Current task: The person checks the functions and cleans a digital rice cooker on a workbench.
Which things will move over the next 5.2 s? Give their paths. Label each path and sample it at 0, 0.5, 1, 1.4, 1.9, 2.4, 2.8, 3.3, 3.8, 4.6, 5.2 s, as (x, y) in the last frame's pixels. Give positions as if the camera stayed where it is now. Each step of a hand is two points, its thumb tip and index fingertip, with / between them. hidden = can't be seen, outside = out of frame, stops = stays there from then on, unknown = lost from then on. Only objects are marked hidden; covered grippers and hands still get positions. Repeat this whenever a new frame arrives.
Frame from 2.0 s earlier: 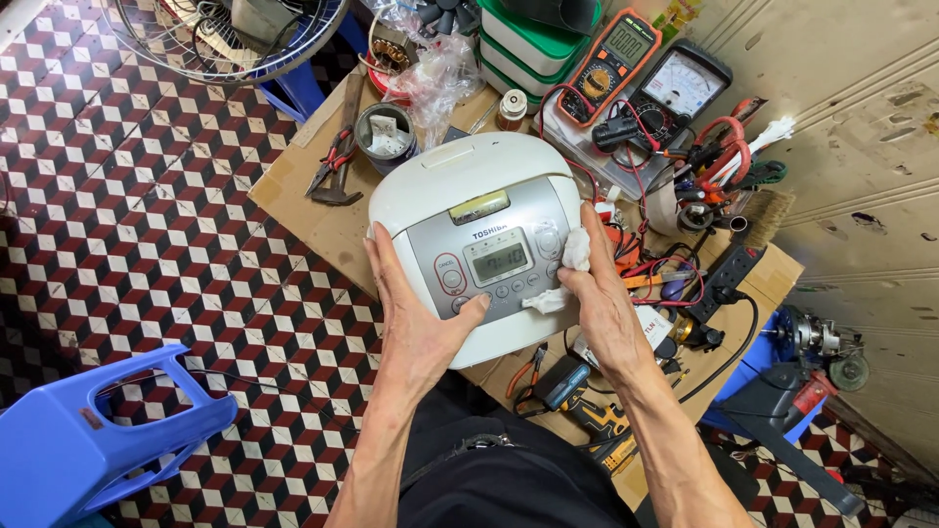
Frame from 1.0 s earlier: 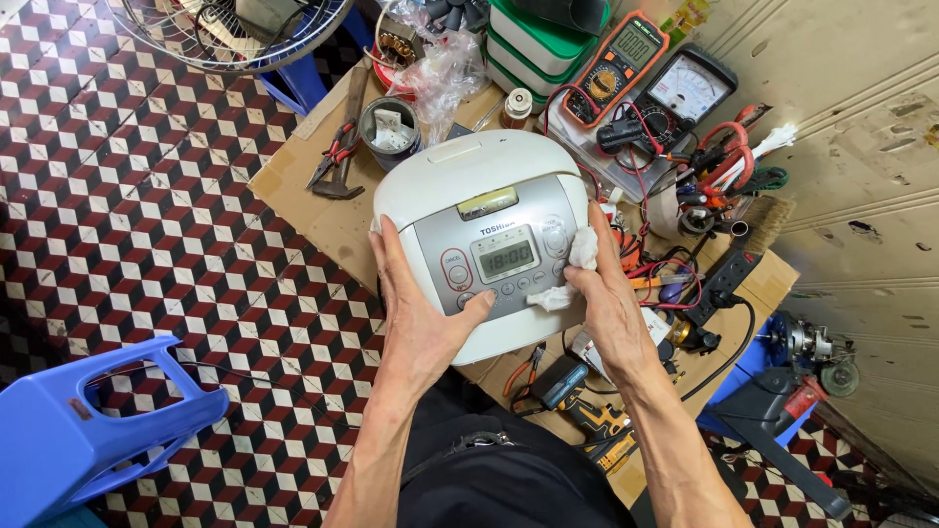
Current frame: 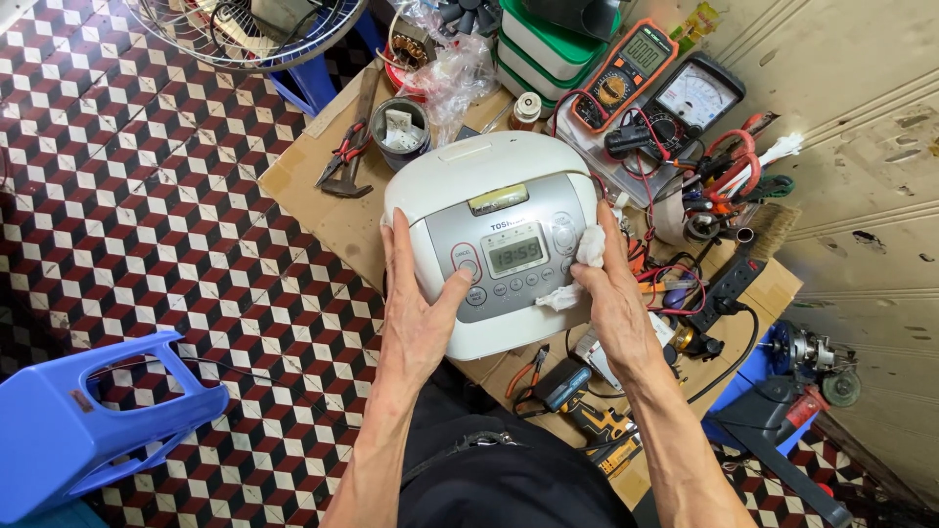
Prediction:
left hand: (468, 273)/(395, 212) (469, 274)/(397, 211) (493, 292)/(391, 210) (499, 297)/(389, 213) (499, 296)/(389, 212) (499, 298)/(389, 214) (499, 298)/(389, 213) (497, 298)/(388, 215) (499, 298)/(389, 215) (470, 275)/(399, 211) (472, 273)/(400, 211)

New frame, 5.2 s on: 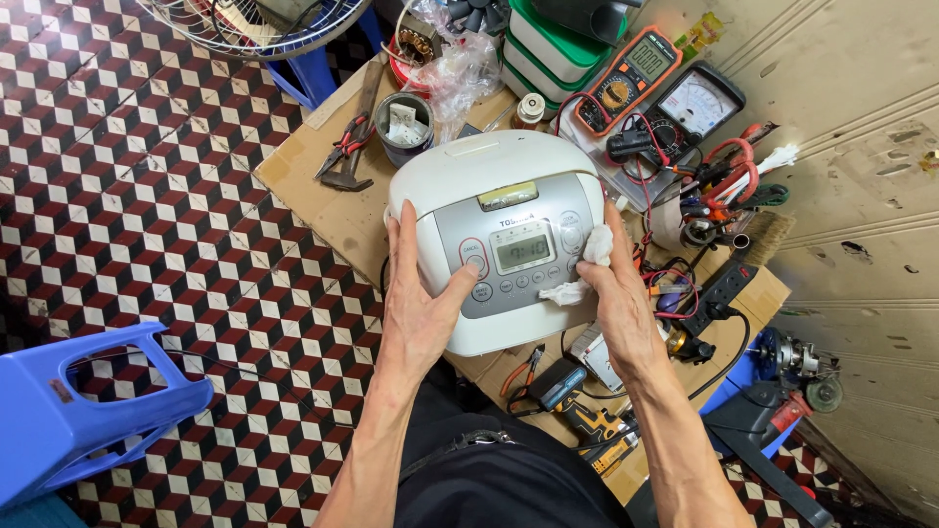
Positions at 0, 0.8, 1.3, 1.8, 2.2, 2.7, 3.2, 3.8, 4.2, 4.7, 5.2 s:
left hand: (475, 270)/(404, 205) (480, 275)/(401, 204) (479, 281)/(399, 204) (483, 296)/(399, 203) stops

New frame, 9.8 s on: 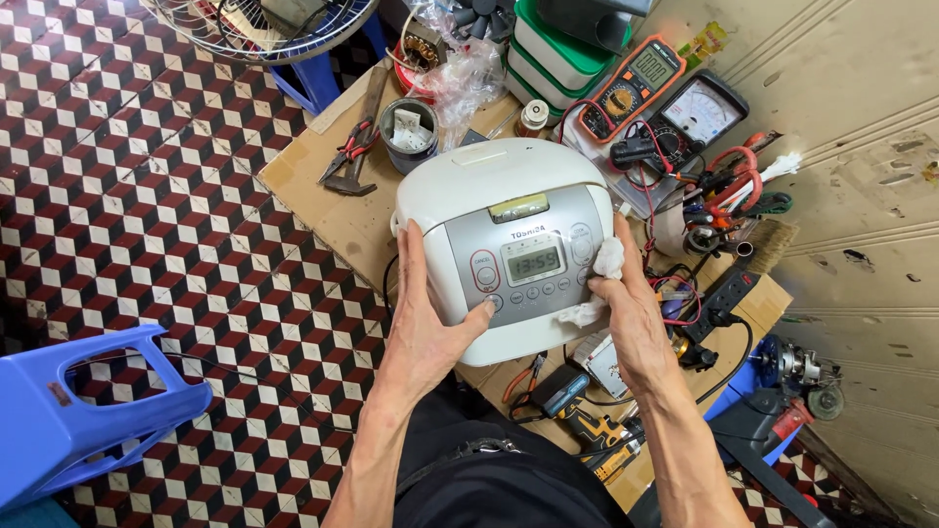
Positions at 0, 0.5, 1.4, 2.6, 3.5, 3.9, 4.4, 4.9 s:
left hand: (491, 309)/(405, 222) (489, 312)/(405, 220) (486, 282)/(410, 219) (495, 303)/(407, 215) (485, 277)/(409, 218) (486, 276)/(409, 217) (476, 273)/(412, 217) (476, 272)/(413, 218)
right hand: (597, 288)/(616, 214) (598, 287)/(618, 215) (594, 286)/(613, 213) (595, 283)/(618, 211) (595, 282)/(615, 211) (595, 258)/(606, 208) stops

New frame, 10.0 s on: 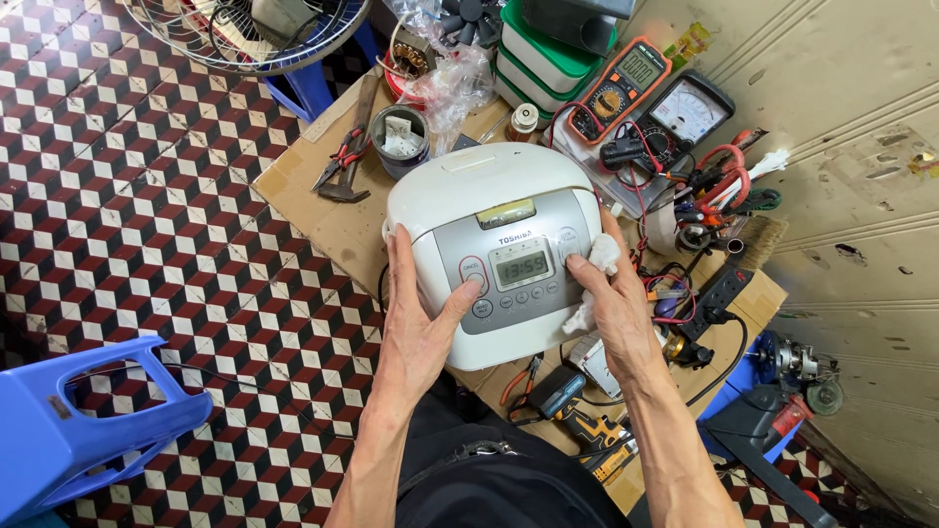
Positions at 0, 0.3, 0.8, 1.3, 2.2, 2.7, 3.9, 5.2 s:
right hand: (572, 261)/(598, 209) (572, 260)/(593, 206) (571, 262)/(594, 205) (572, 261)/(594, 206) (582, 267)/(597, 213) (588, 265)/(603, 212) (573, 263)/(603, 211) (591, 265)/(602, 209)

